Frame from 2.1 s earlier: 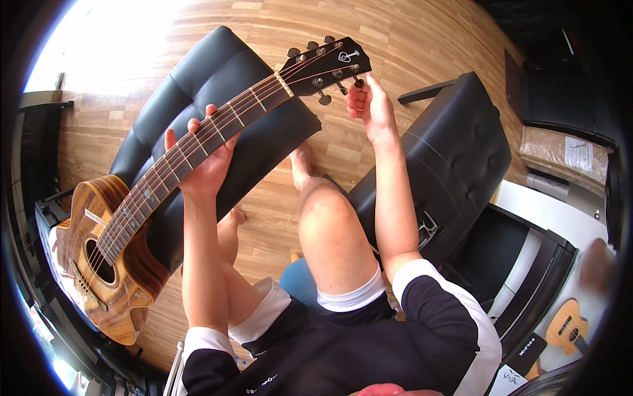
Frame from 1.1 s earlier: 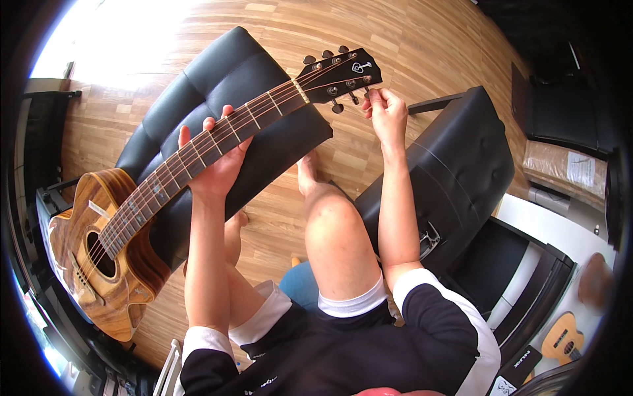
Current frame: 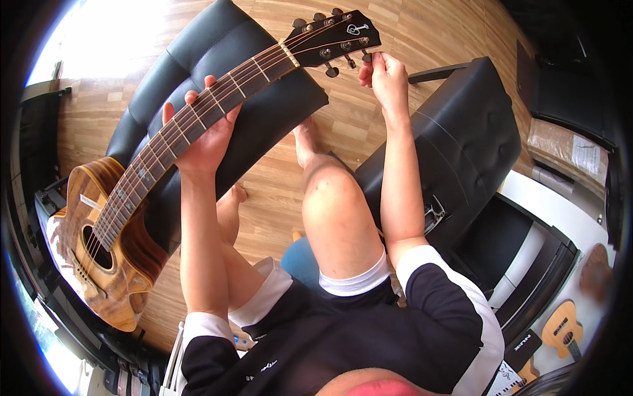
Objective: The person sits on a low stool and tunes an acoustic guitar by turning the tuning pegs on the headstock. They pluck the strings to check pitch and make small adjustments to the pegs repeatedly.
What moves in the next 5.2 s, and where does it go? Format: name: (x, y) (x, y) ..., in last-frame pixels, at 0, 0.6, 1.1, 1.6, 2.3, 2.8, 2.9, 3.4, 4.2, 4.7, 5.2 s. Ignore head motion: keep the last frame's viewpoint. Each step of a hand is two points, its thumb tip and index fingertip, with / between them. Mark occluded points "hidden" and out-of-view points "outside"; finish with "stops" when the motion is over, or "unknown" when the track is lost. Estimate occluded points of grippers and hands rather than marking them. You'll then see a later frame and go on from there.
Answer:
right hand: (369, 59)/(364, 64) (361, 58)/(358, 69) (368, 51)/(364, 63) (360, 50)/(366, 61) (361, 59)/(376, 55) (362, 58)/(375, 54) (362, 60)/(375, 53) (364, 57)/(372, 54) stops

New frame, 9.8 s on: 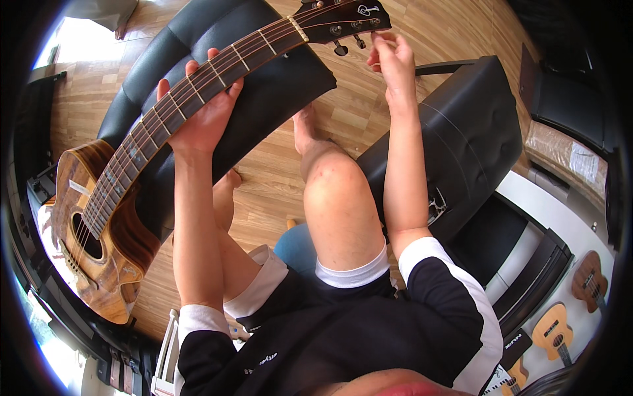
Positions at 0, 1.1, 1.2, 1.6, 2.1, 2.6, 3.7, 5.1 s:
right hand: (379, 32)/(374, 40) (370, 39)/(383, 35) (368, 43)/(378, 42) (379, 35)/(383, 32) (373, 38)/(370, 45) (363, 40)/(375, 40) (356, 35)/(369, 20) (373, 42)/(380, 35)

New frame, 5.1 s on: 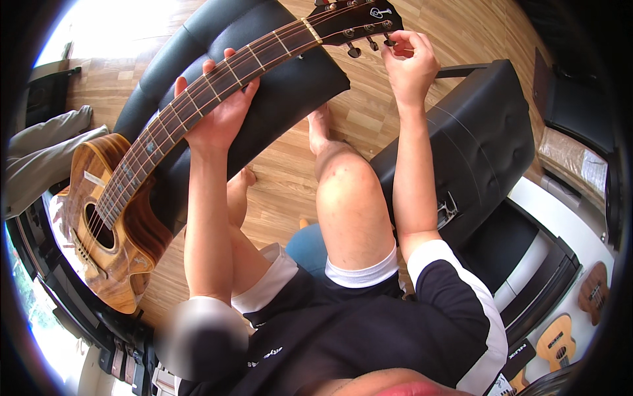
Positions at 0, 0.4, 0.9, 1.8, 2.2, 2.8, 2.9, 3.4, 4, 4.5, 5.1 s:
right hand: (386, 45)/(393, 38) (387, 42)/(394, 34) (399, 38)/(393, 37) (382, 38)/(389, 43) (381, 40)/(390, 45) (385, 41)/(392, 43) (386, 40)/(388, 45) (381, 41)/(399, 39) (383, 44)/(398, 39) (385, 38)/(390, 41) (388, 38)/(399, 36)

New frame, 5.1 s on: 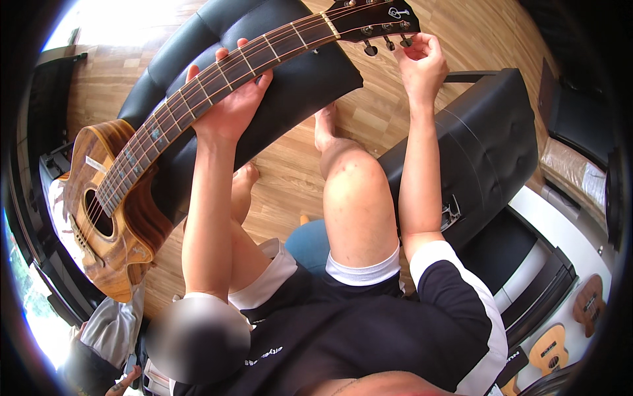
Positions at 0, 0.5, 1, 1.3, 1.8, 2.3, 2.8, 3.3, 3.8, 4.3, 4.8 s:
left hand: (188, 68)/(218, 51) (188, 69)/(219, 50) (186, 69)/(216, 51) (186, 69)/(215, 51) (185, 68)/(214, 50) (190, 67)/(216, 54) (190, 66)/(216, 62) (192, 65)/(217, 62) (193, 66)/(219, 67) (190, 68)/(217, 65) (186, 70)/(218, 58)
right hand: (402, 38)/(412, 38) (399, 40)/(407, 42) (397, 40)/(405, 41) (395, 44)/(406, 39) (403, 38)/(405, 39) (416, 34)/(416, 36) (402, 32)/(407, 31) (402, 28)/(407, 30) (402, 29)/(410, 32) (404, 52)/(418, 54) (401, 52)/(415, 49)

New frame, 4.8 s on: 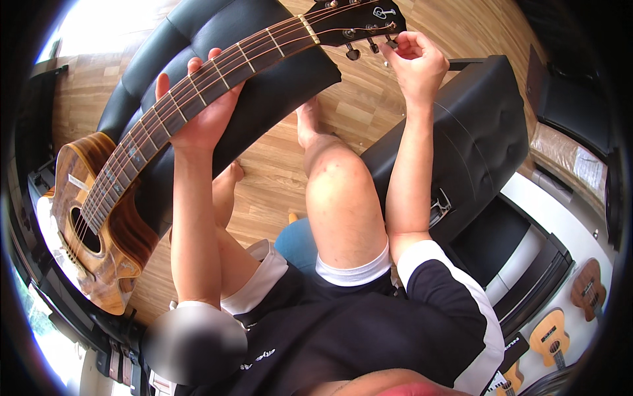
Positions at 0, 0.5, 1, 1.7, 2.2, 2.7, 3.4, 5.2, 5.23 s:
wooden acoustic guitar: (113, 184) (113, 184) (113, 184) (112, 181) (101, 186) (102, 210) (102, 210) (97, 208) (98, 208)
metal guitar capo: (440, 207) (440, 207) (440, 207) (440, 207) (440, 207) (438, 200) (447, 244) (66, 251) (66, 250)
left hand: (158, 78)/(189, 63) (157, 78)/(190, 58) (157, 78)/(192, 55) (154, 85)/(192, 56) (171, 87)/(202, 61) (241, 234)/(258, 229) (171, 285)/(171, 282) (117, 272)/(138, 273) (118, 272)/(139, 273)
right hand: (383, 44)/(397, 40) (392, 35)/(383, 47) (385, 33)/(388, 41) (392, 34)/(384, 47) (415, 35)/(410, 40) (436, 200)/(446, 197) (437, 238)/(437, 214) (72, 249)/(74, 234) (72, 248)/(73, 232)

